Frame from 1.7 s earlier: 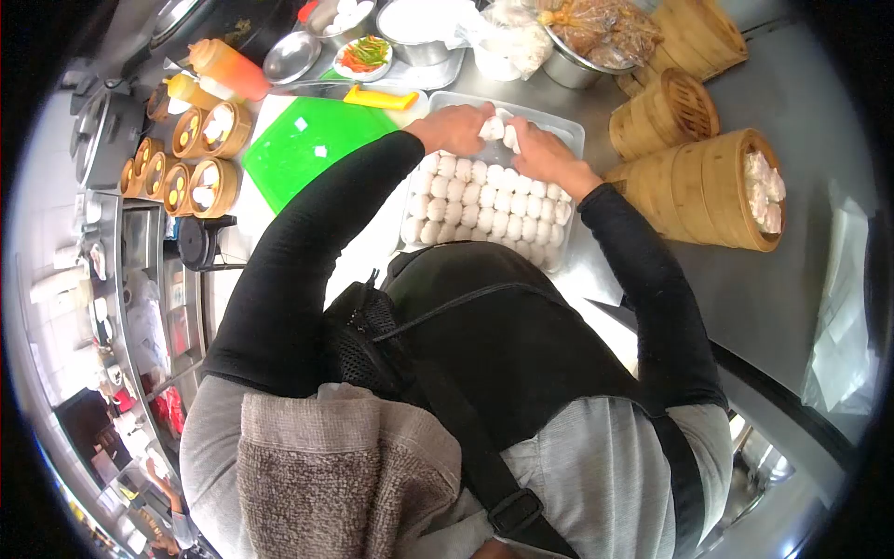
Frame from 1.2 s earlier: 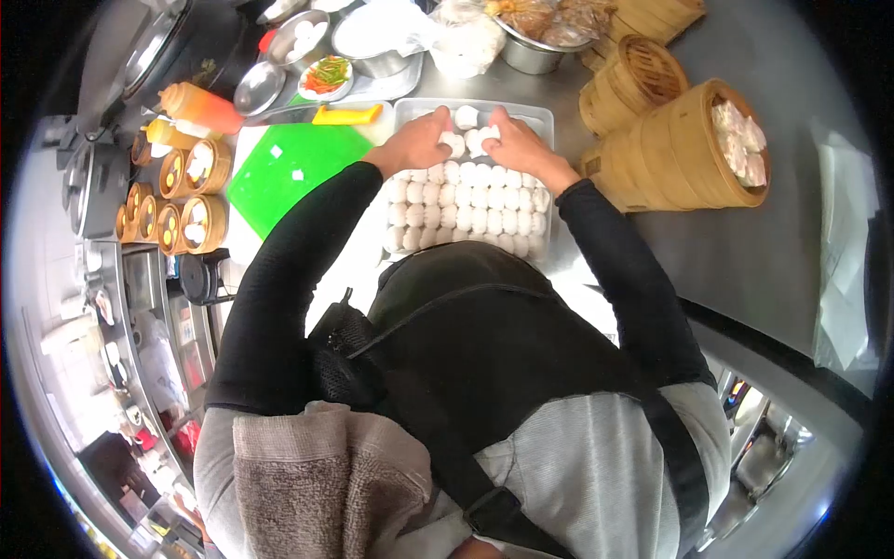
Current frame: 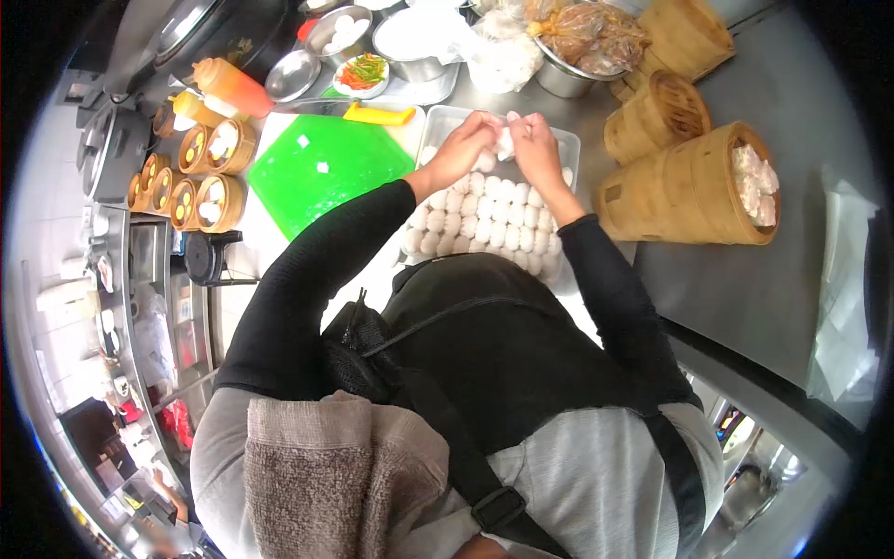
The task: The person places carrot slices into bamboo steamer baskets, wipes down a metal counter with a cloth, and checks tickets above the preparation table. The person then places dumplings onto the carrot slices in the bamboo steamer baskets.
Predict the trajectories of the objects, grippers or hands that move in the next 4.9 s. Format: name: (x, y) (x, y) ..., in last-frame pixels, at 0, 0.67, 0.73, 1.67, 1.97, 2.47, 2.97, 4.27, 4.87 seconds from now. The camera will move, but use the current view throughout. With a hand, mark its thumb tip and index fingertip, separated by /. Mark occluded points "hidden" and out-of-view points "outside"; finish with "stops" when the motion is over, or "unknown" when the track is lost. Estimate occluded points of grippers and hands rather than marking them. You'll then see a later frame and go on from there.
handful of white dumplings: (501, 143) (501, 146) (501, 144) (486, 152) (481, 154) (453, 153) (260, 218) (314, 184) (325, 150)
left hand: (497, 128)/(500, 134) (486, 135)/(484, 123) (486, 149)/(489, 136) (500, 140)/(504, 114) (480, 139)/(486, 127) (458, 140)/(461, 137) (274, 191)/(289, 191) (329, 165)/(345, 162) (326, 131)/(356, 122)
right hand: (511, 117)/(514, 125) (519, 139)/(512, 127) (511, 153)/(498, 138) (525, 124)/(531, 122) (521, 163)/(514, 144) (503, 167)/(487, 147) (311, 165)/(302, 139) (453, 146)/(443, 130) (357, 132)/(352, 116)

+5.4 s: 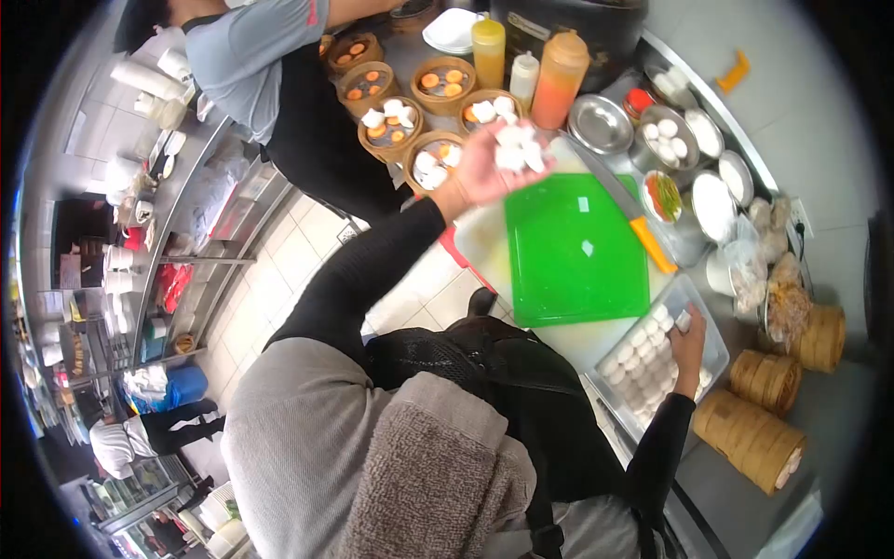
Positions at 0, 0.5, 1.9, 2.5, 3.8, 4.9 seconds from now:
handful of white dumplings: (517, 148) hidden (441, 77) stops
handful of white dumplings: hidden hidden (694, 377) (690, 325) (670, 316) hidden
left hand: (502, 119)/(528, 126) (488, 82)/(495, 84) (687, 356)/(688, 351) (705, 341)/(703, 336) (695, 289)/(696, 317) (424, 43)/(422, 33)
right hand: (674, 326)/(688, 308) (665, 313)/(681, 303) (700, 362)/(707, 357) (705, 349)/(712, 337) (697, 317)/(707, 303) (694, 337)/(706, 332)

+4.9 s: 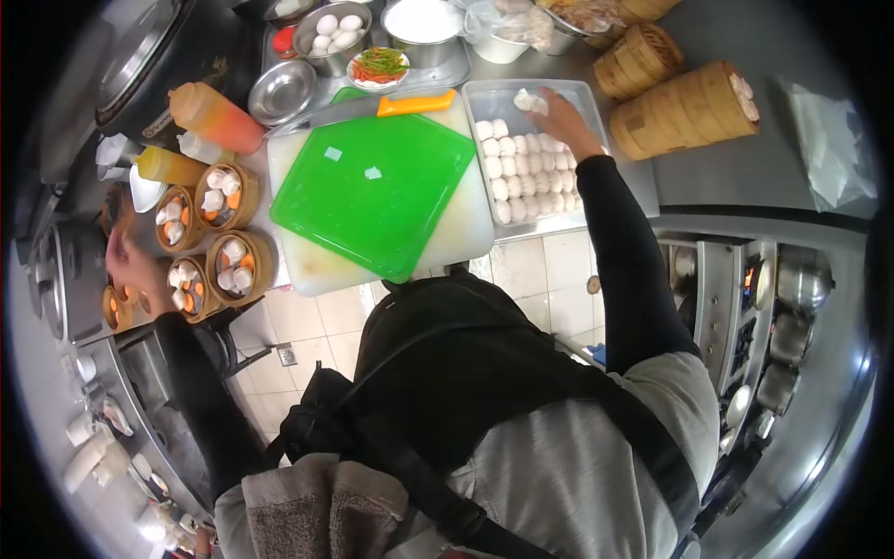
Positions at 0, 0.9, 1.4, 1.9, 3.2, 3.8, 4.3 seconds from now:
handful of white dumplings: (529, 101) (508, 135) (495, 157) (511, 134) (470, 116) (131, 306) (120, 277)
left hand: (127, 233)/(121, 229) (504, 113)/(516, 123) (518, 181)/(511, 166) (524, 113)/(511, 113) (464, 88)/(471, 81) (117, 298)/(118, 294) (105, 273)/(108, 268)
right hand: (536, 109)/(541, 94) (528, 115)/(521, 96) (491, 142)/(481, 132) (527, 125)/(516, 110) (549, 115)/(546, 100) (541, 156)/(539, 151) (549, 178)/(545, 170)

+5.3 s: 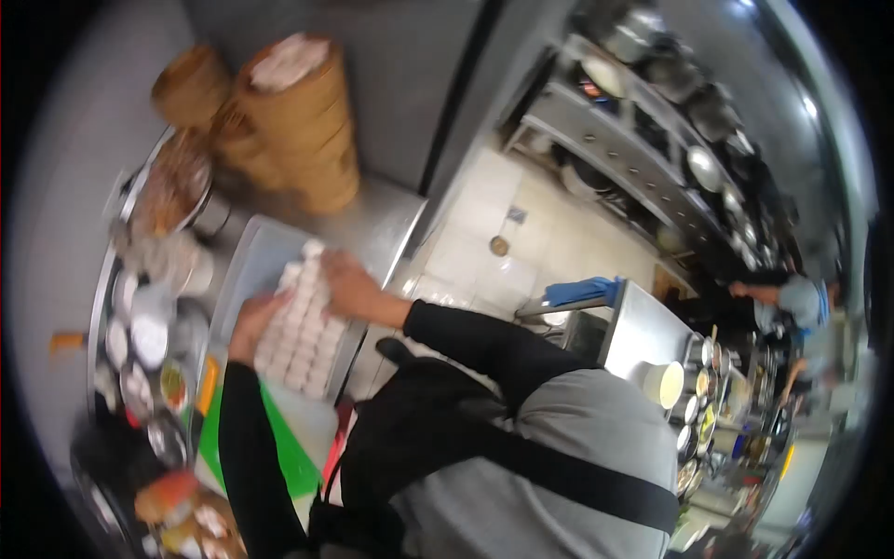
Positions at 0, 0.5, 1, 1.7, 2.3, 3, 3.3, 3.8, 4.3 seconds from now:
slab of stuck-together white dumplings: (300, 326) (319, 317) (308, 316) (278, 305) (286, 305) stops
handful of white dumplings: hidden hidden (342, 259) (320, 223) (333, 265) (203, 453) (231, 557) outside outside
left hand: (292, 293)/(291, 299) (296, 270)/(286, 279) (290, 264)/(275, 282) (234, 269)/(240, 276) (243, 270)/(250, 295) (194, 446)/(201, 431) outside/(221, 558) outside outside
right hand: (327, 313)/(323, 258) (347, 261)/(357, 243) (343, 243)/(345, 236) (290, 213)/(301, 228) (327, 277)/(317, 263) (212, 473)/(190, 462) (230, 518)/(220, 510) outside/(275, 558) outside

